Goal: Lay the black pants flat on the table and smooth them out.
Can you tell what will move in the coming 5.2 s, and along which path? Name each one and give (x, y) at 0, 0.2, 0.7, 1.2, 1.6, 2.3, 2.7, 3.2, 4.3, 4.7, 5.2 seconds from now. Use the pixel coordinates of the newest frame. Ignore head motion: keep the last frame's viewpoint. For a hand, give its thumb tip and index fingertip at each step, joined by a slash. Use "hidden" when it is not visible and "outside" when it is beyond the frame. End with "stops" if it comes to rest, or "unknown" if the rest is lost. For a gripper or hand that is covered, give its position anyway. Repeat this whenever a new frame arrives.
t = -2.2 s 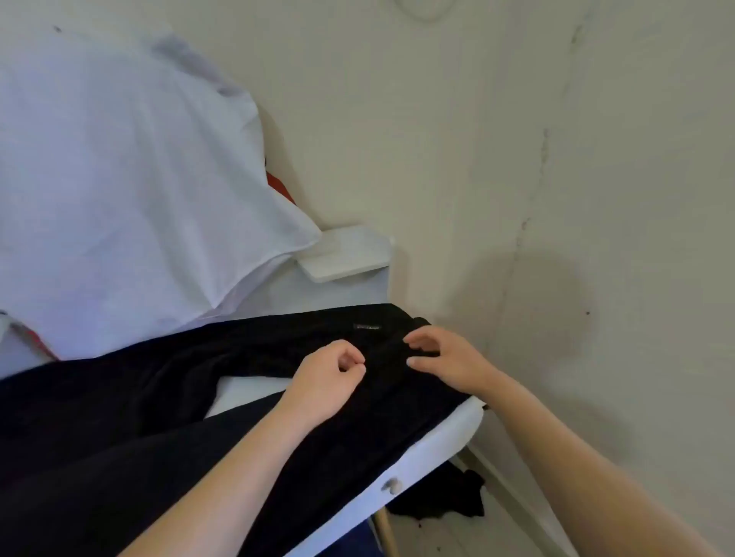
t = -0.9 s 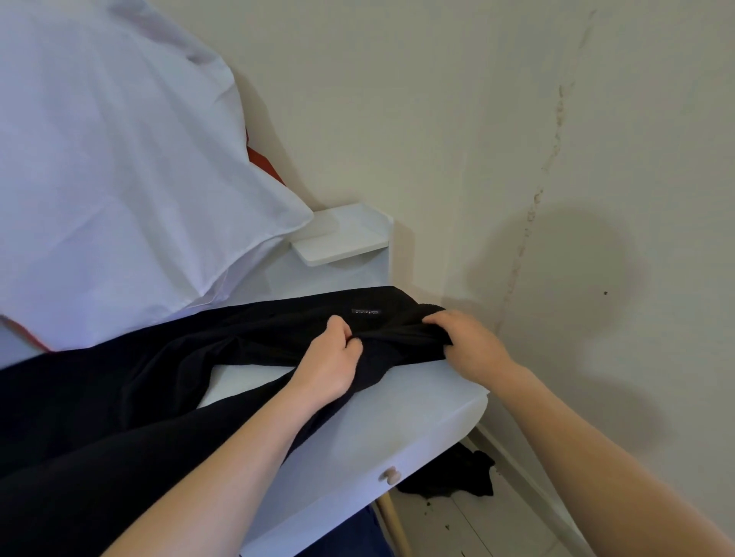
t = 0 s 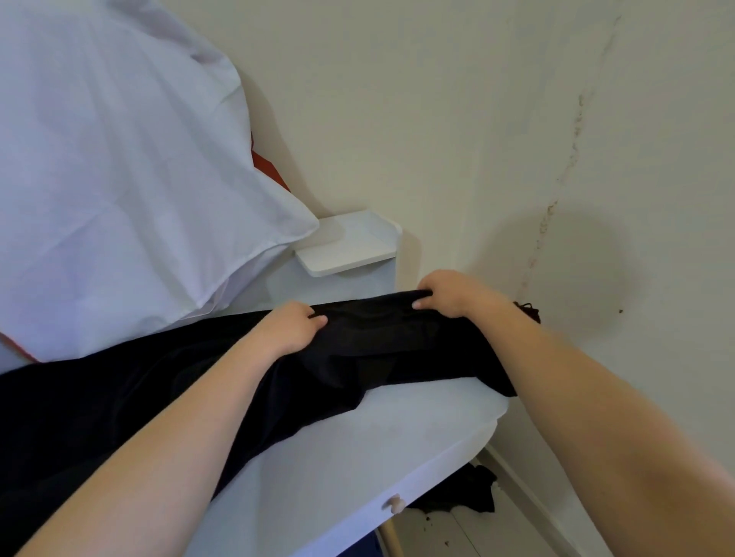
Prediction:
black pants: (195, 396) (194, 383) (175, 397) (165, 449) (154, 445) (186, 422) (200, 416) (196, 426) (194, 429) (206, 424) (219, 425)
left hand: (325, 314)/(315, 330) (316, 315)/(310, 323) (304, 313)/(301, 303) (160, 390)/(190, 384) (166, 386)/(183, 437) (55, 406)/(68, 415) (98, 367)/(85, 364) (104, 392)/(83, 366) outside outside outside
right hand: (413, 302)/(421, 303) (421, 291)/(418, 293) (353, 306)/(341, 289) (229, 439)/(216, 391) (227, 396)/(218, 396) (206, 324)/(201, 338) (246, 308)/(243, 306) (121, 386)/(110, 354) outside outside outside

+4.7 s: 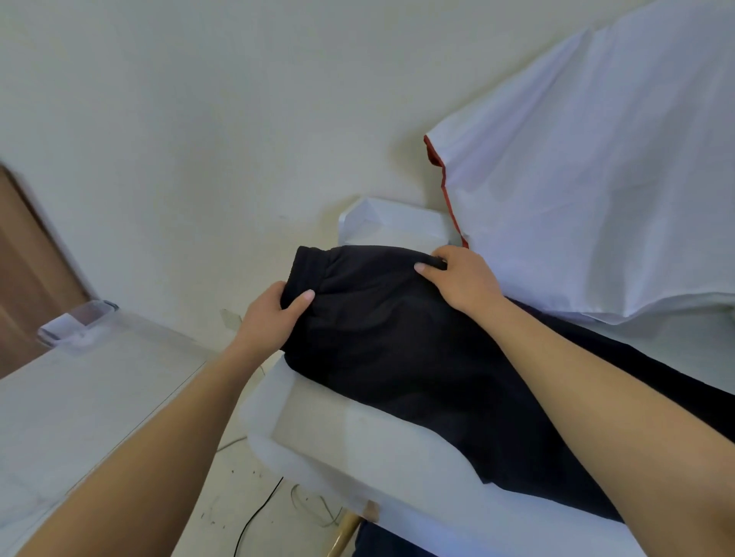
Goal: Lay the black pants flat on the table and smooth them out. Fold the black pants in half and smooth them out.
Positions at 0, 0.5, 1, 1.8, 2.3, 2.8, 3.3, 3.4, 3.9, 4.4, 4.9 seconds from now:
black pants: (534, 408) (533, 412) (537, 419) (519, 421) (513, 414) (509, 405) (509, 405) (507, 404) (523, 401) (542, 414) (540, 413)
left hand: (310, 288)/(304, 295) (302, 301)/(281, 314) (308, 300)/(287, 295) (301, 306)/(284, 286) (465, 344)/(458, 324) (474, 367)/(460, 331) (474, 369)/(460, 332) (473, 369)/(458, 335) (621, 522)/(608, 447) (597, 401)/(590, 405) (612, 408)/(599, 410)
right hand: (418, 259)/(429, 273) (418, 281)/(418, 287) (434, 314)/(444, 298) (454, 319)/(461, 312) (519, 334)/(529, 336) (517, 333)/(525, 318) (533, 379)/(546, 352) (547, 387)/(560, 359) (637, 416)/(623, 388) (657, 473)/(633, 447) (563, 455)/(565, 450)

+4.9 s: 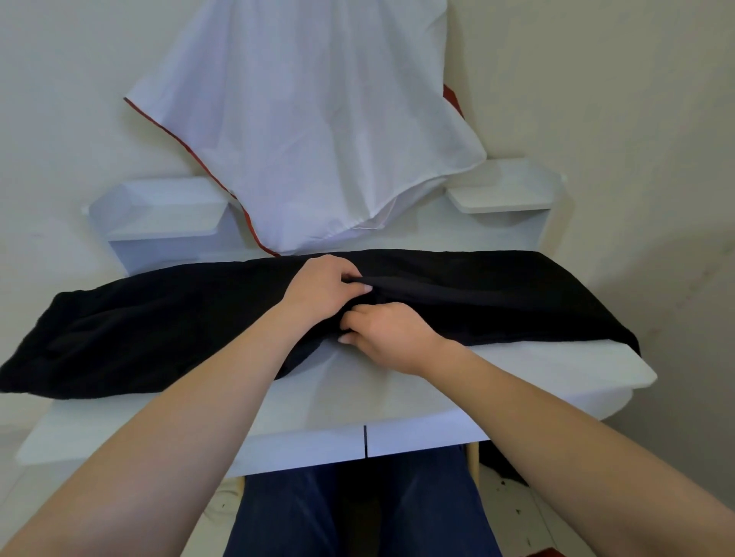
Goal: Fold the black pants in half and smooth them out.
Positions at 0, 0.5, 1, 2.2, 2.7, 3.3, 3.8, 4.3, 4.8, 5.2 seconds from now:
black pants: (322, 312) (333, 309) (320, 316) (324, 330) (328, 329) (299, 331) (273, 338) (282, 338) (295, 333) (295, 337)
left hand: (368, 285)/(362, 291) (320, 295)/(328, 297) (288, 337)/(273, 309) (306, 328)/(292, 301) (356, 311)/(342, 286) (376, 321)/(370, 293) (367, 307)/(354, 292) (404, 315)/(400, 289) (476, 344)/(481, 329) (460, 329)/(471, 311)
right hand: (343, 335)/(350, 332) (320, 382)/(316, 366) (291, 397)/(296, 393) (330, 328)/(342, 294) (395, 300)/(404, 272) (392, 314)/(403, 286) (376, 303)/(383, 278) (459, 304)/(467, 280) (499, 351)/(483, 331) (496, 338)/(484, 311)

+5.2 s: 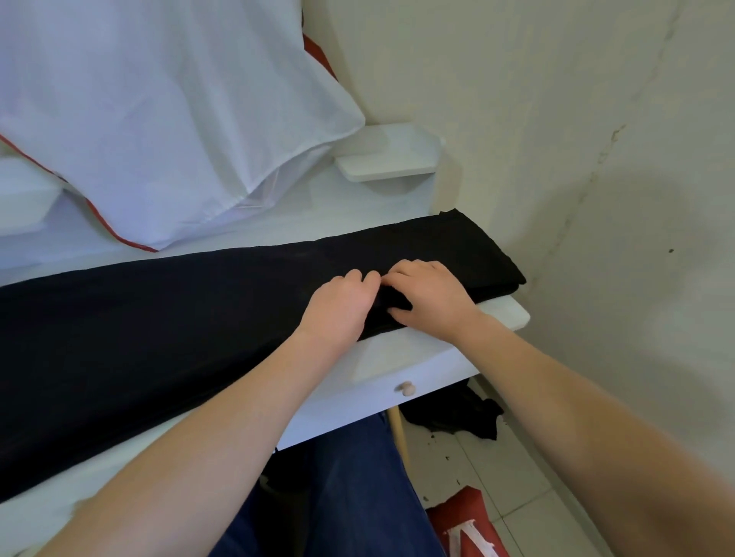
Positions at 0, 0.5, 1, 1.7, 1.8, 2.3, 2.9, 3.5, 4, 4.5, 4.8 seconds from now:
left hand: (355, 301)/(365, 281) (360, 313)/(383, 287) (401, 283)/(388, 300) (365, 287)/(343, 270) (342, 273)/(328, 260) (343, 279)/(315, 234) (341, 282)/(327, 252) (323, 306)/(332, 296) (320, 285)/(328, 272) (295, 260)/(302, 237) (324, 263)/(333, 239)
right hand: (392, 304)/(379, 280) (452, 288)/(424, 255) (432, 288)/(414, 259) (396, 267)/(415, 240) (364, 261)/(370, 234) (346, 256)/(349, 222) (351, 252)/(356, 248) (359, 280)/(342, 273) (347, 243)/(363, 265) (376, 225)/(389, 218) (388, 234)/(389, 228)

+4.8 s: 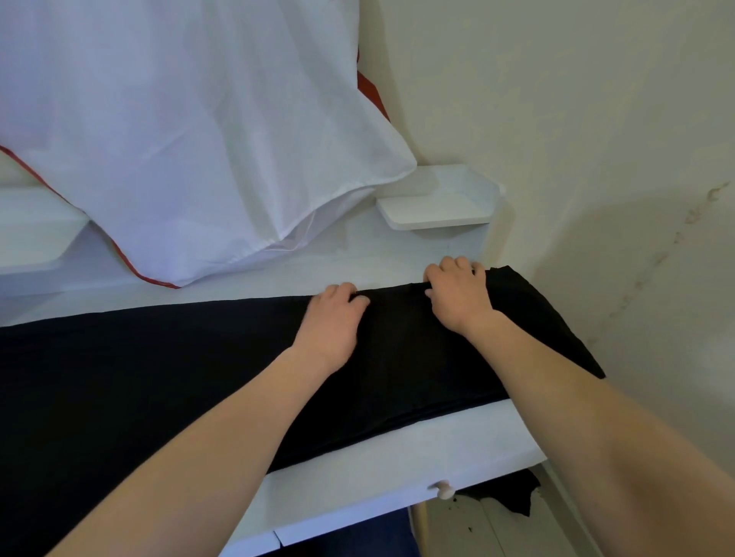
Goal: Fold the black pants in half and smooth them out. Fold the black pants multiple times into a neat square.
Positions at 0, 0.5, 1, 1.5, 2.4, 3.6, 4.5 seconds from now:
black pants: (172, 390) (192, 388) (222, 386) (240, 388) (279, 379) (186, 401) (188, 405)
left hand: (355, 318)/(368, 290) (443, 337)/(420, 296) (481, 349)/(436, 302) (515, 364)/(473, 313) (581, 343)/(533, 299) (379, 328)/(379, 317) (346, 304)/(372, 313)
right hand: (430, 287)/(431, 279) (429, 311)/(430, 280) (488, 309)/(505, 285) (528, 311)/(547, 331) (602, 265)/(627, 271) (420, 293)/(420, 277) (353, 341)/(380, 315)

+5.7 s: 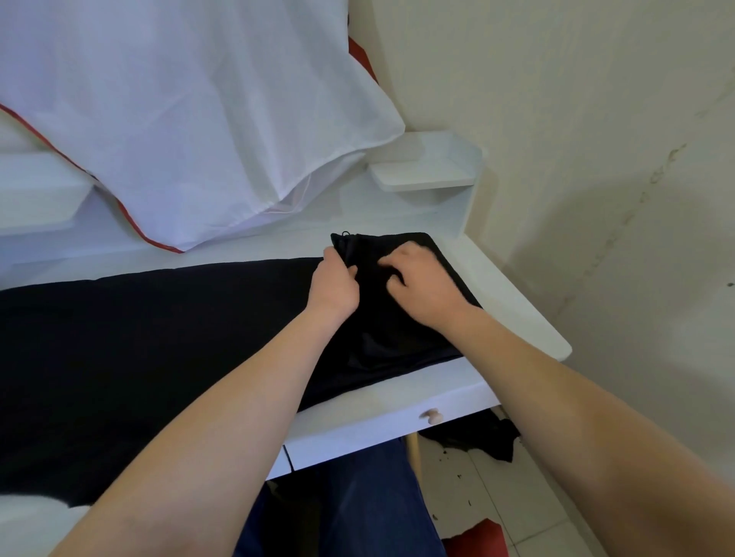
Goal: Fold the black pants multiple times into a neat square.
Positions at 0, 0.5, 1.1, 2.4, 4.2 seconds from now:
black pants: (212, 350) (218, 345) (221, 345) (275, 325) (233, 331)
left hand: (351, 266)/(339, 264) (392, 297)/(380, 270) (400, 303)/(368, 266) (447, 291)/(431, 247) (298, 259)/(330, 288)
right hand: (391, 277)/(383, 263) (400, 295)/(404, 261) (417, 272)/(446, 284) (474, 197)/(479, 197) (328, 286)/(346, 254)

